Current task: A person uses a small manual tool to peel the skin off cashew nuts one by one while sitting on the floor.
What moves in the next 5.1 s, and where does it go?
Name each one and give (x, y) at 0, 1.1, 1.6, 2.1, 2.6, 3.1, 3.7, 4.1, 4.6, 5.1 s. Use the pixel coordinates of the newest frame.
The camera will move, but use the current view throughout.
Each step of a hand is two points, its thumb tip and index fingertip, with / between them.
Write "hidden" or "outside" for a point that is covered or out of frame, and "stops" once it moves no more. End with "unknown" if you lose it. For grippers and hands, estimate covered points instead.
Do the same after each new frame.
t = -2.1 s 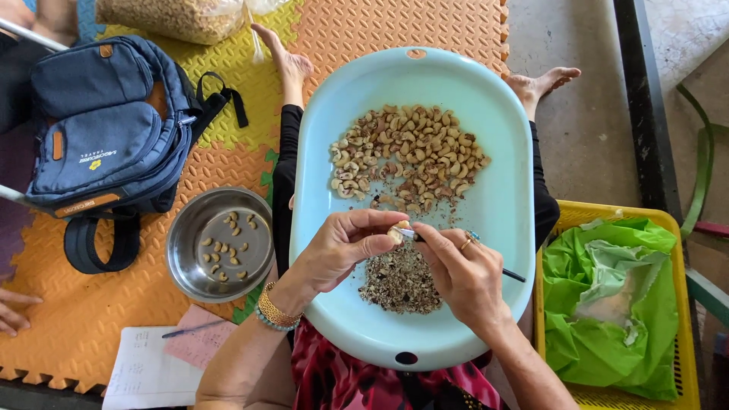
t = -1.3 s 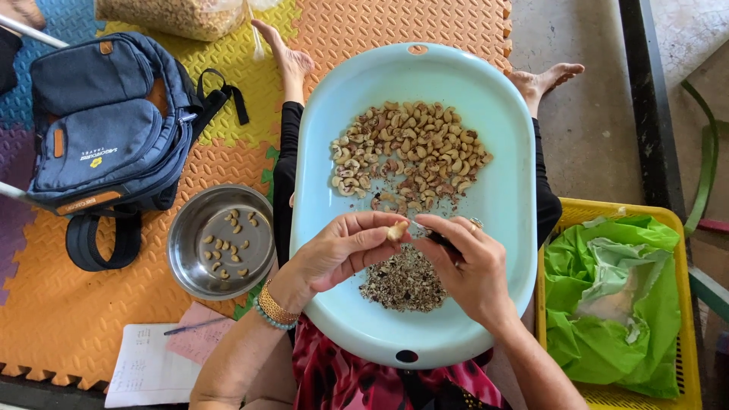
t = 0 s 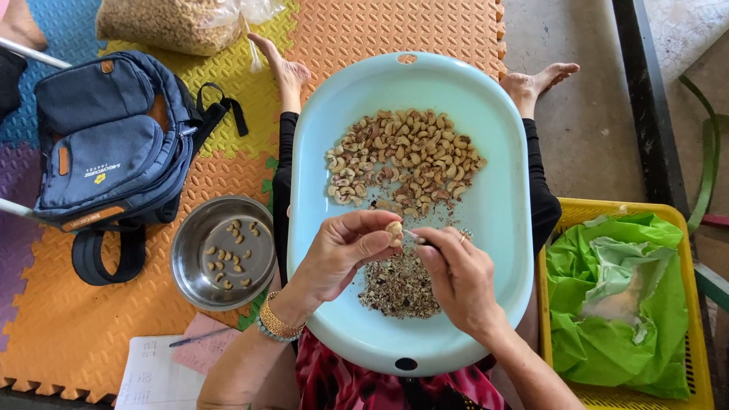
cashew nut: (394, 230) (392, 232) (397, 247) (405, 238) (404, 239) (402, 241) (399, 237) (392, 233) (390, 235) (394, 241)
left hand: (387, 235)/(394, 218) (388, 237)/(391, 222) (395, 262)/(395, 240) (403, 256)/(403, 230) (401, 268)/(403, 229) (398, 255)/(406, 231) (397, 253)/(399, 224) (387, 247)/(385, 217) (386, 248)/(380, 221) (392, 254)/(383, 229)

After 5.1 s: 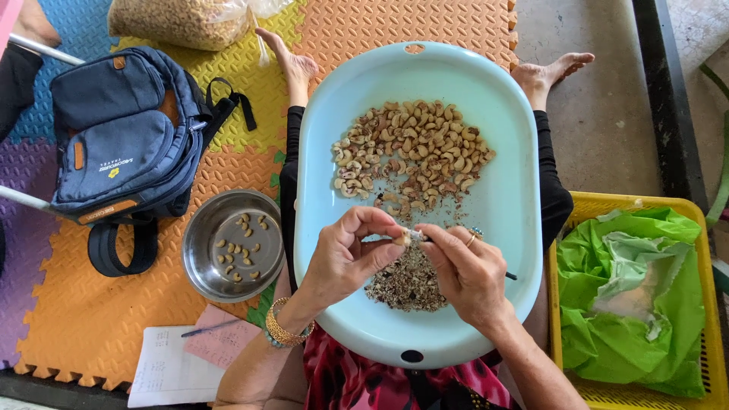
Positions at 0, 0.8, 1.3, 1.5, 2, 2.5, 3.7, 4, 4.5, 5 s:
cashew nut: (402, 237) (393, 236) (400, 247) (393, 235) (393, 239) (394, 238) (392, 237) (388, 232) (405, 239) (402, 239)
left hand: (401, 250)/(391, 224) (395, 244)/(378, 225) (398, 260)/(387, 238) (391, 245)/(386, 220) (391, 249)/(386, 224) (394, 249)/(386, 231) (393, 249)/(386, 227) (384, 239)/(386, 218) (397, 236)/(401, 227) (397, 243)/(396, 231)

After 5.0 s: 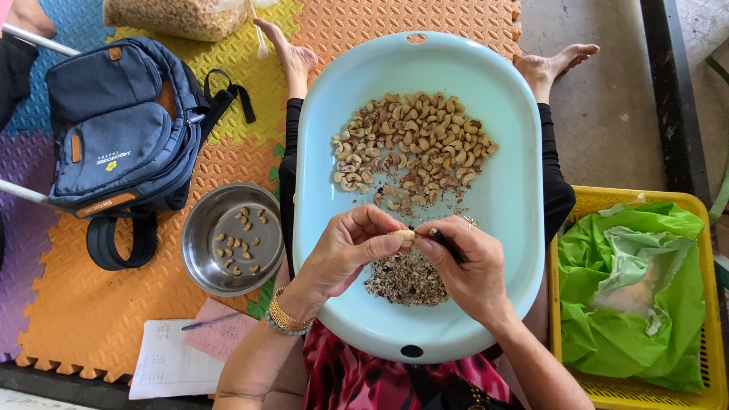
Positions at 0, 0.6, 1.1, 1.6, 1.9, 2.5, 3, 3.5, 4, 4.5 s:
cashew nut: (403, 236) (398, 226) (394, 226) (392, 231) (394, 240) (342, 225) (325, 240) (231, 237) hidden hidden
left hand: (398, 240)/(397, 227) (391, 235)/(388, 223) (390, 236)/(381, 227) (391, 241)/(377, 238) (389, 249)/(379, 245) (328, 234)/(327, 216) (282, 201)/(323, 189) (196, 220)/(215, 208) (314, 177)/(320, 159) (348, 148)/(350, 160)
right hand: (421, 238)/(418, 235) (423, 241)/(410, 228) (418, 240)/(410, 226) (417, 241)/(409, 226) (419, 239)/(407, 229) (441, 230)/(429, 220) (436, 229)/(426, 219) (439, 232)/(431, 221) (440, 231)/(434, 218) (441, 228)/(429, 221)

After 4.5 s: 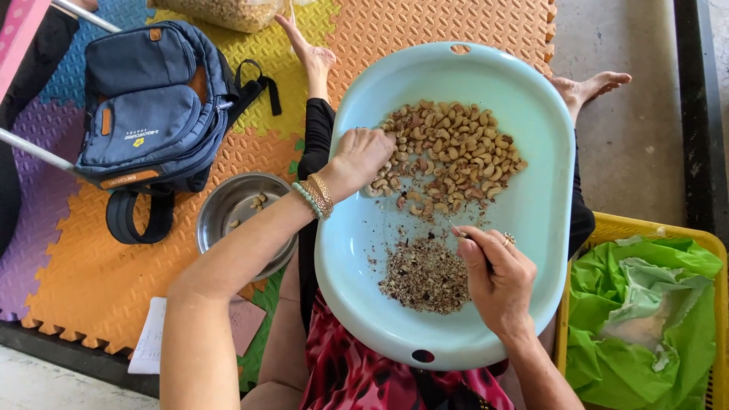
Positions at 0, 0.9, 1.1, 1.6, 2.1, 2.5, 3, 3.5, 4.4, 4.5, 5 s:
small black-handled peeling knife: (478, 251) (484, 250) (485, 250) (480, 257) (473, 269) (475, 269) (477, 268) (477, 267) (474, 269) (475, 270) (479, 264)
cashew nut: hidden (456, 232) (451, 236) (441, 247) (430, 235) (429, 236) (426, 240) (425, 237) stops
left hand: (372, 147)/(373, 159) (442, 235)/(456, 225) (444, 255)/(456, 226) (435, 272)/(450, 239) (427, 255)/(438, 224) (424, 252)/(436, 222) (423, 260)/(433, 230) (426, 258)/(431, 227) (424, 256)/(427, 227) stops
right hand: (466, 238)/(454, 230) (461, 235)/(465, 225) (464, 236)/(464, 230) (453, 251)/(454, 245) (453, 259)/(440, 246) (449, 257)/(437, 246) (447, 256)/(440, 243) (450, 256)/(441, 243) (444, 255)/(436, 244) (445, 256)/(439, 243) (456, 252)/(447, 237)

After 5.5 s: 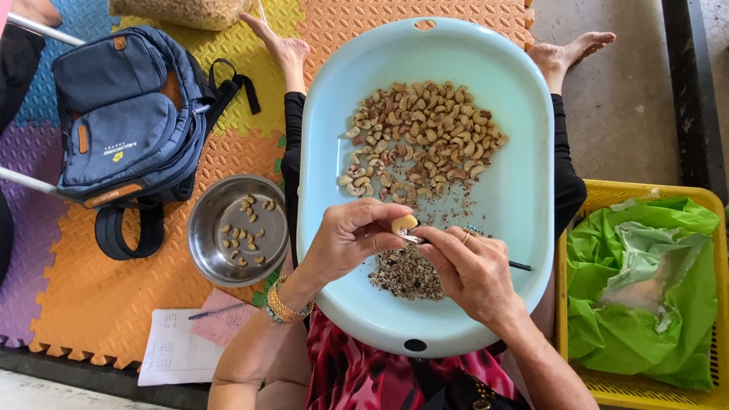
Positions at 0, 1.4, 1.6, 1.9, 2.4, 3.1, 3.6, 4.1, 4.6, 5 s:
left hand: (404, 243)/(406, 211) (393, 235)/(405, 212) (393, 236)/(404, 210) (399, 244)/(409, 216) (394, 245)/(403, 215) (398, 240)/(404, 211) (400, 238)/(400, 210) (398, 241)/(404, 218) (395, 253)/(404, 229) (394, 247)/(407, 222)

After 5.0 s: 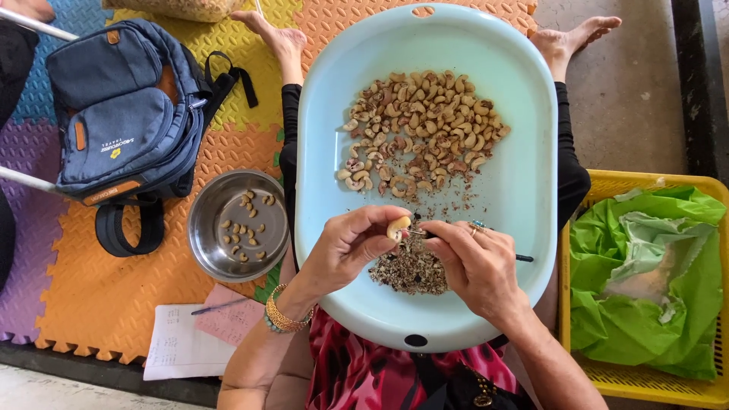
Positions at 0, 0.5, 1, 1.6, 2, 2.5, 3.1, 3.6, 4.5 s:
left hand: (392, 242)/(406, 215) (390, 238)/(406, 213) (398, 242)/(412, 214) (391, 242)/(408, 217) (392, 246)/(405, 218) (391, 242)/(402, 216) (395, 243)/(397, 216) (386, 235)/(383, 217) (388, 232)/(384, 220)

